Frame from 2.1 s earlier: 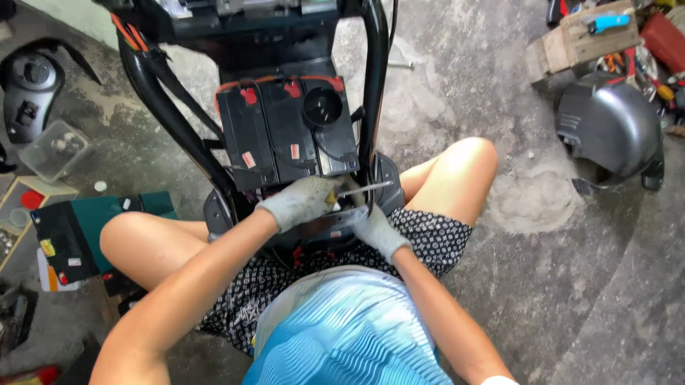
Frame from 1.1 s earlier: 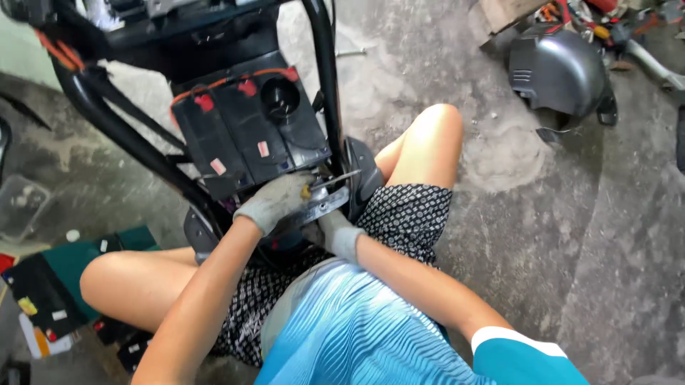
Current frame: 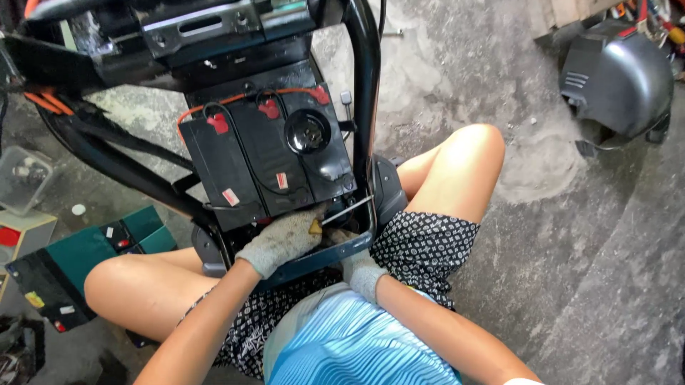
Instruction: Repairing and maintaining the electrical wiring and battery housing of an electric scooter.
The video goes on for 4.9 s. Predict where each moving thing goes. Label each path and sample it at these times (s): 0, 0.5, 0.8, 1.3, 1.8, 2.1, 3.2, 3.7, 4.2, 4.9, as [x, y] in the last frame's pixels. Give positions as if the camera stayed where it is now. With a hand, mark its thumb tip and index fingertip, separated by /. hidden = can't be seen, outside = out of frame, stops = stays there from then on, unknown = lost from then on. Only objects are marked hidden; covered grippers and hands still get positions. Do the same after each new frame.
yellow and black screwdriver: [316, 226] [318, 218] [315, 220] [313, 219] [313, 218] [310, 220] [262, 154] [240, 159] stops
left hand: [318, 234]/[328, 205] [321, 231]/[329, 197] [317, 231]/[328, 198] [315, 230]/[328, 196] [314, 233]/[328, 195] [318, 240]/[328, 206] [278, 166]/[239, 139] [207, 241]/[201, 216] [235, 289]/[241, 280] [274, 257]/[252, 234]
right hand: [337, 245]/[332, 242] [341, 232]/[334, 235] [333, 235]/[323, 239] [340, 248]/[342, 248] [341, 215]/[343, 195] [344, 208]/[346, 197] [342, 205]/[342, 193] [348, 207]/[347, 194] [356, 214]/[350, 204] [350, 225]/[347, 214]

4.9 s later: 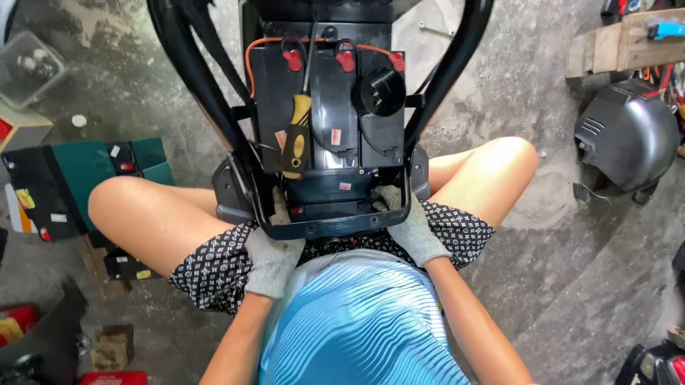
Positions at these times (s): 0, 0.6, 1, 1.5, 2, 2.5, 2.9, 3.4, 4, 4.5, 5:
left hand: [294, 218]/[279, 190] [293, 238]/[288, 210] [321, 295]/[336, 275] [393, 106]/[396, 97] [368, 94]/[365, 96] [397, 105]/[386, 107] [375, 204]/[366, 192] [360, 198]/[351, 186] [355, 203]/[346, 193] [359, 200]/[352, 193] [344, 181]/[332, 163]
right hand: [378, 205]/[377, 193] [378, 206]/[378, 195] [378, 199]/[380, 186] [370, 191]/[377, 167] [399, 175]/[376, 162] [373, 191]/[374, 174] [371, 195]/[375, 183] [365, 193]/[356, 187] [366, 195]/[356, 193] [366, 192]/[356, 188] [371, 193]/[371, 188]

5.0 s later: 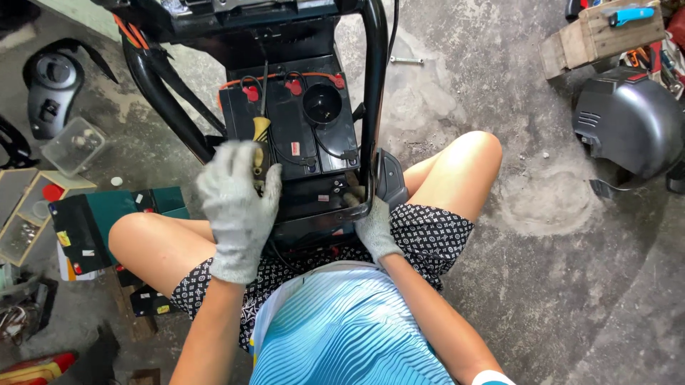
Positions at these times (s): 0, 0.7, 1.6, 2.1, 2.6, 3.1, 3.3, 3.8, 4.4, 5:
yellow and black screwdriver: [261, 126] [221, 184] [320, 194] [320, 192] [321, 192] hidden hidden hidden hidden hidden
left hand: [283, 171]/[267, 155] [202, 216]/[179, 192] [328, 201]/[318, 184] [330, 199]/[319, 183] [335, 200]/[320, 181] [347, 197]/[341, 174] [336, 178]/[333, 175] [334, 178]/[330, 171] [348, 201]/[351, 183] [341, 193]/[332, 187]
right hand: [345, 198]/[346, 195] [345, 192]/[350, 184] [344, 192]/[351, 188] [344, 191]/[349, 186] [345, 192]/[348, 187] [346, 195]/[351, 190] [343, 192]/[349, 186] [343, 191]/[350, 183] [353, 193]/[362, 187] [353, 197]/[364, 189]

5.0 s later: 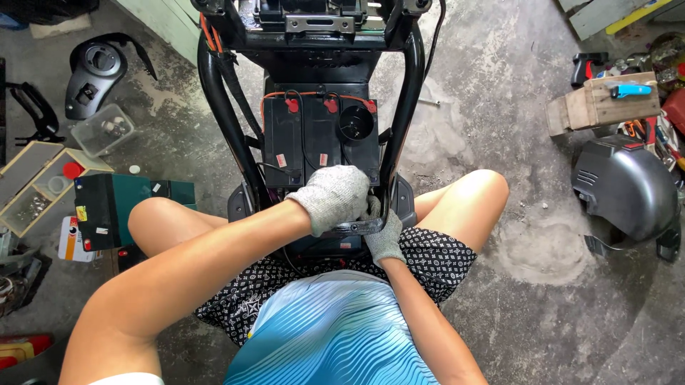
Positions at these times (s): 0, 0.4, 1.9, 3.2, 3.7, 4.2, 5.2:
left hand: [361, 205]/[353, 199] [364, 201]/[354, 195] [362, 217]/[372, 200] [383, 220]/[380, 191] [373, 211]/[377, 199] [368, 214]/[370, 201] [372, 211]/[362, 202]

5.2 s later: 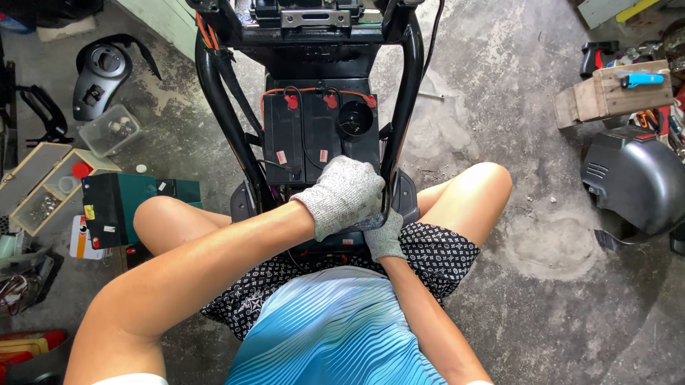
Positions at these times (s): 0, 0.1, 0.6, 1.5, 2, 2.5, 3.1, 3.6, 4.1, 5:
yellow and black screwdriver: hidden hidden hidden hidden [358, 194] [227, 210] [208, 241] [217, 234] [217, 240] [282, 257]
left hand: [373, 206]/[363, 198] [374, 202]/[365, 194] [376, 203]/[363, 195] [366, 207]/[361, 203] [353, 201]/[340, 194] [207, 240]/[205, 219] [195, 270]/[189, 253] [199, 263]/[198, 246] [193, 269]/[197, 251] [280, 251]/[287, 237]
right hand: [362, 210]/[367, 205] [361, 209]/[367, 203] [363, 209]/[369, 202] [362, 207]/[371, 198] [365, 214]/[374, 197] [323, 251]/[320, 241] [324, 222]/[320, 217] [317, 222]/[314, 214] stops

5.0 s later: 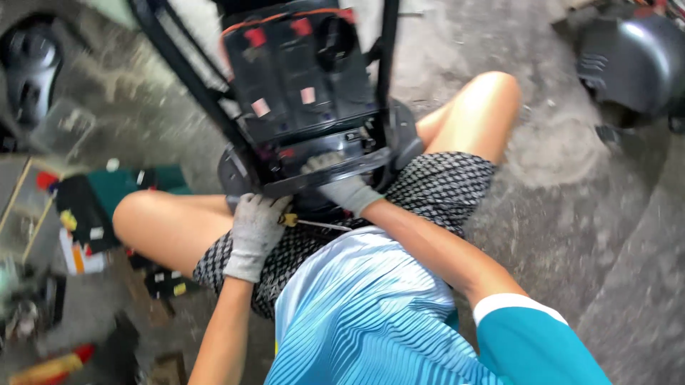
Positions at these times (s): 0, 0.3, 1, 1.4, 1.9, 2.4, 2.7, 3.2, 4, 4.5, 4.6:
yellow and black screwdriver: [290, 220] [293, 204] [301, 201] [322, 261] [323, 257] [322, 257] [321, 258] [322, 258] [308, 244] [304, 236] [304, 235]
left hand: [286, 215]/[290, 199] [294, 201]/[294, 186] [292, 204]/[292, 185] [316, 250]/[317, 231] [321, 251]/[319, 226] [317, 251]/[317, 223] [314, 251]/[317, 224] [315, 251]/[318, 225] [306, 237]/[303, 212] [302, 226]/[299, 205] [301, 226]/[299, 206]
right hand: [314, 179]/[311, 172] [313, 179]/[306, 171] [335, 173]/[324, 164] [390, 177]/[389, 169] [387, 179]/[388, 175] [371, 189]/[370, 186] [366, 192]/[367, 188] [363, 197]/[362, 190] [380, 184]/[386, 182] [382, 181]/[384, 165] [382, 181]/[384, 164]

